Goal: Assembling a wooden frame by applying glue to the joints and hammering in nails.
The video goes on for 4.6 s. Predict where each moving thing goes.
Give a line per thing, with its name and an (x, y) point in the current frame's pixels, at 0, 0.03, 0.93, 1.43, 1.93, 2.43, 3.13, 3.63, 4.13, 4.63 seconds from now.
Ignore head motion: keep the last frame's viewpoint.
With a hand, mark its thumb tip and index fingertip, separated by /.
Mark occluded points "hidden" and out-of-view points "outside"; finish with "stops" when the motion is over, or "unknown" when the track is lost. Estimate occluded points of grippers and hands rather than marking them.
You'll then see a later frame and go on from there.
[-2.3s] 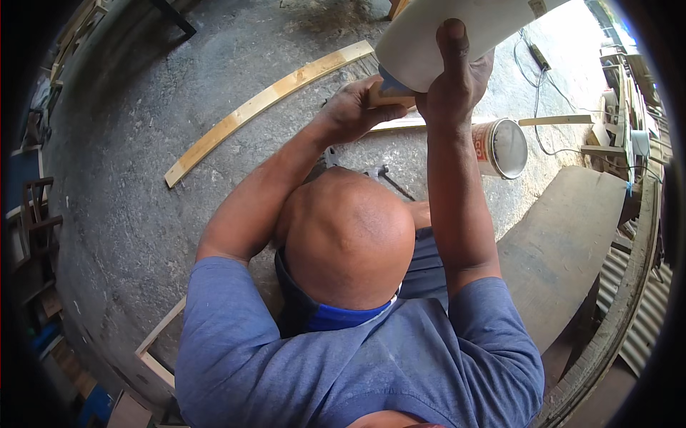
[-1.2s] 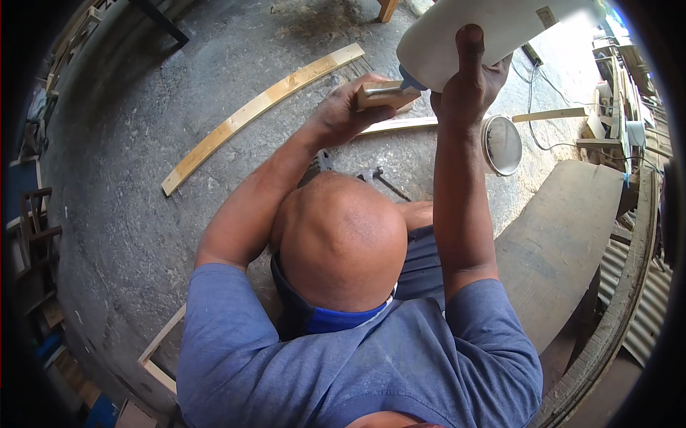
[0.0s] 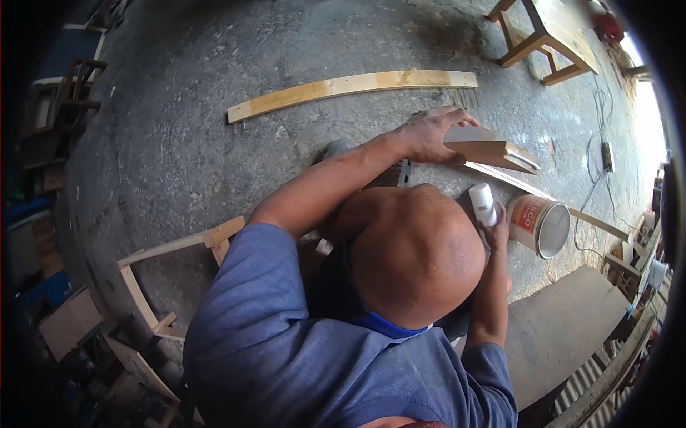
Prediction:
white glue bottle: (483, 204) (484, 203) (488, 218) (489, 228) stops
curved wooden rail with nails: (352, 83) (352, 83) (361, 78) outside (640, 285) (657, 226) (620, 215) (612, 214) (597, 193) (592, 200)
U-shaped wooden frame: (512, 181) (511, 180) (515, 193) (515, 193) (515, 193) (515, 193) (515, 193) (515, 193) (515, 193) (522, 199)
left hand: (462, 162)/(472, 125) (461, 162)/(472, 125) (337, 93)/(333, 74) unknown
right hand: (480, 222)/(499, 202) (481, 219)/(501, 199) (472, 239)/(487, 228) (502, 243)/(508, 234) (602, 333)/(641, 336) (634, 258)/(664, 258) (615, 208)/(631, 202) (586, 191)/(617, 175) (583, 184)/(594, 159) (580, 192)/(588, 167)

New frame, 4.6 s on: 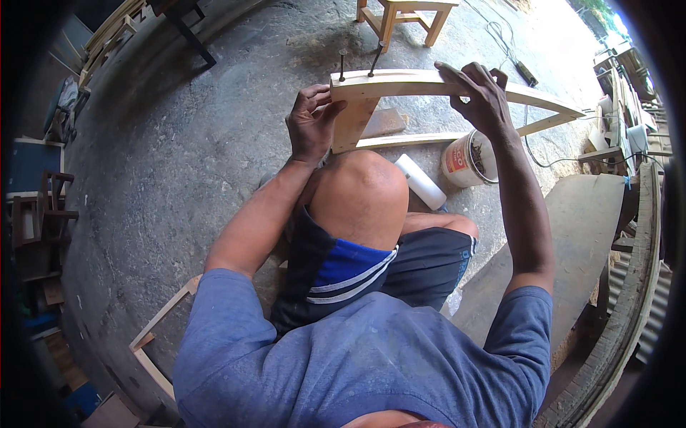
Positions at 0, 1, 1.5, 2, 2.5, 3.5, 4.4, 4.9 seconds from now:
curved wooden rail with nails: (456, 83) (466, 85) (466, 85) (470, 86) (475, 85) (461, 81) stops
U-shaped wooden frame: (429, 138) (414, 138) (411, 138) (413, 140) (423, 149) (404, 134) (401, 129) (401, 129)
left hand: (346, 104)/(327, 88) (339, 103)/(333, 97) (344, 102)/(337, 104) (342, 102)/(336, 99) (288, 26)/(287, 9) (360, 96)/(352, 87) (354, 102)/(341, 109) (348, 102)/(338, 106)
right hand: (457, 93)/(439, 65) (384, 95)/(375, 60) (386, 96)/(375, 63) (384, 95)/(376, 61) (380, 89)/(374, 59) (387, 96)/(377, 64) stops

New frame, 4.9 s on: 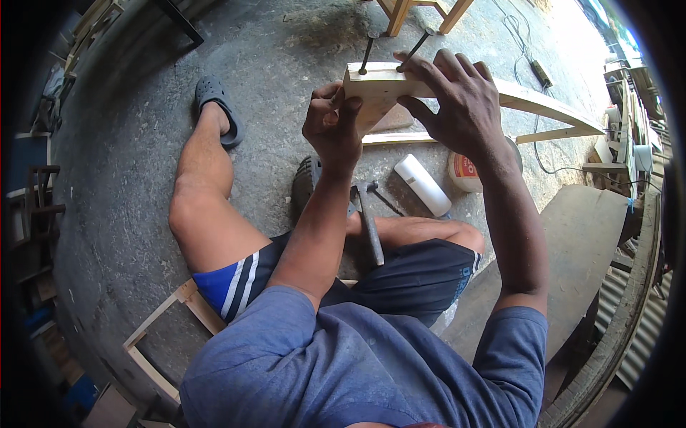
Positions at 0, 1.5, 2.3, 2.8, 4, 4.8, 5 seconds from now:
curved wooden rail with nails: (504, 96) (478, 90) (456, 86) (445, 86) (468, 88) (536, 107) (540, 108)
U-shaped wooden frame: (418, 137) (435, 139) (441, 140) (439, 141) (447, 140) (460, 151) (467, 156)
claw hammer: (370, 223) (371, 200) (462, 51) (448, 63) (493, 68) (486, 66) (483, 63)
left hand: (356, 100)/(342, 103) (372, 95)/(361, 82) (375, 97)/(362, 82) (376, 96)/(362, 81) (370, 98)/(350, 79) (381, 96)/(382, 44) (377, 96)/(398, 41)
right hand: (406, 101)/(401, 57) (364, 209)/(374, 187) (488, 95)/(473, 42) (463, 102)/(448, 39) (471, 92)/(475, 75) (469, 84)/(475, 76) (468, 82)/(473, 73)

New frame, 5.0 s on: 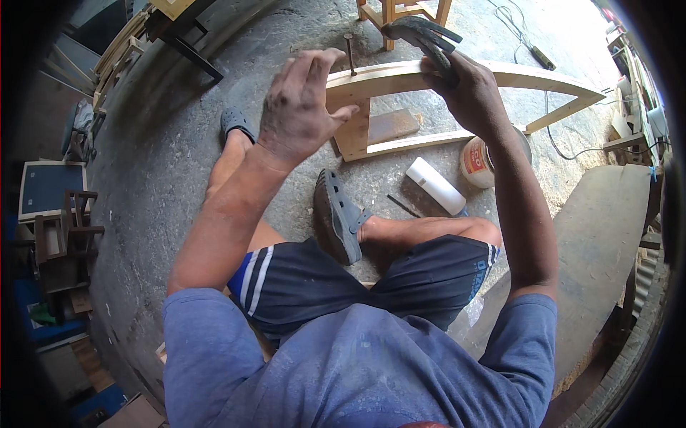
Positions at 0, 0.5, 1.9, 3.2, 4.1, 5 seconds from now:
curved wooden rail with nails: (498, 76) (445, 75) (453, 74) (424, 80) (464, 75) (485, 81)
claw hammer: (435, 51) (462, 48) (476, 24) (415, 59) (556, 83) (409, 73)
left hand: (349, 103)/(344, 55) (347, 99)/(313, 41) (365, 104)/(352, 83) (366, 104)/(355, 85) (354, 91)/(341, 82) (353, 90)/(341, 81)
right hand: (427, 72)/(432, 63) (450, 71)/(455, 52) (461, 42)/outside (437, 87)/(421, 58) (555, 41)/(529, 45) (437, 104)/(437, 78)

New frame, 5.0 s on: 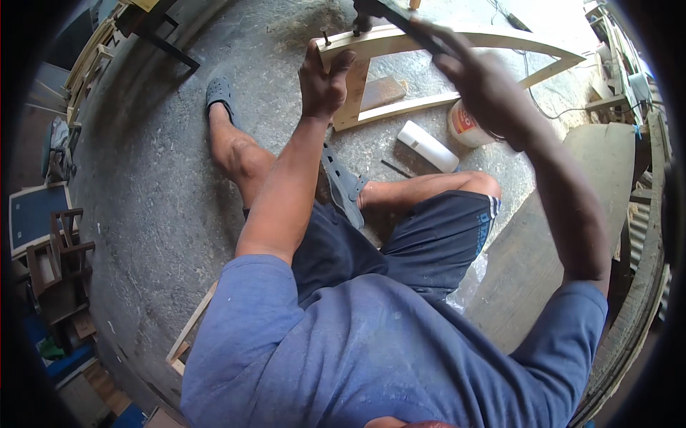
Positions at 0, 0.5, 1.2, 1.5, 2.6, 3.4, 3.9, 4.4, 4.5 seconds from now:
curved wooden rail with nails: (477, 40) (455, 37) (471, 43) (470, 43) (456, 36) (470, 44) (453, 42) (423, 41) (450, 37)
claw hammer: (413, 30) (515, 54) (409, 40) (411, 41) (547, 28) (417, 45) (549, 3) (409, 22) (481, 14)
left hand: (351, 52)/(337, 45) (354, 51)/(340, 44) (341, 70)/(336, 57) (344, 67)/(340, 58) (341, 62)/(337, 56) (343, 71)/(339, 58) (349, 63)/(342, 66) stops
right hand: (442, 56)/(437, 34) (478, 33)/(481, 27) (438, 82)/(422, 38) (440, 83)/(424, 37) (494, 8)/(493, 18) (444, 85)/(432, 46) (495, 24)/(480, 1) (427, 63)/(407, 17) (456, 44)/outside

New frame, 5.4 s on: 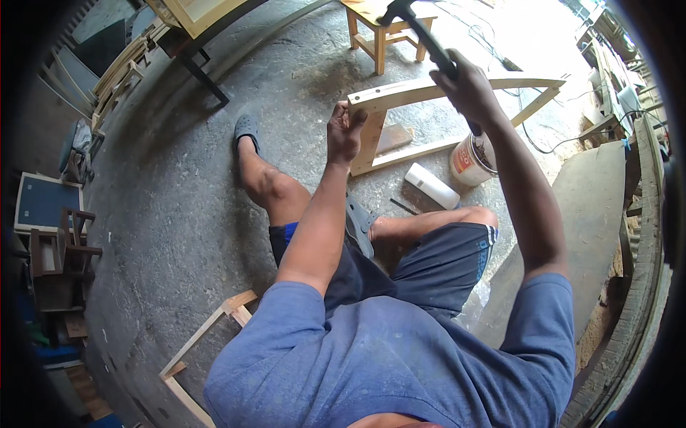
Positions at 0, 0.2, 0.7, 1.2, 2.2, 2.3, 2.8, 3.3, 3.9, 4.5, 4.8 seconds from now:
curved wooden rail with nails: (432, 87) (435, 91) (434, 87) (465, 70) (453, 59) (454, 60) (470, 73) (397, 62) (328, 83) (297, 116) (281, 110)
U-shaped wooden frame: (434, 146) (435, 145) (437, 144) (454, 140) (452, 133) (453, 133) (451, 141) (409, 149) (328, 147) (299, 160) (288, 167)
claw hammer: (431, 45) (453, 39) (456, 53) (437, 124) (397, 127) (395, 135) (506, 126) (461, 174) (377, 188) (383, 192) (383, 192)
left hand: (363, 113)/(361, 109) (346, 119)/(356, 105) (338, 100)/(340, 89) (371, 100)/(367, 81) (364, 86)/(357, 71) (366, 88)/(360, 72) (366, 97)/(365, 79) (250, 116)/(245, 97) (154, 135)/(150, 124) (128, 172)/(128, 164) (130, 161)/(137, 145)
right hand: (435, 73)/(440, 58) (434, 51)/(439, 48) (429, 45)/(432, 42) (415, 147)/(417, 139) (394, 140)/(400, 136) (394, 153)/(399, 147) (485, 151)/(485, 143) (460, 198)/(460, 186) (389, 200)/(382, 191) (402, 137)/(401, 128) (372, 139)/(372, 126)

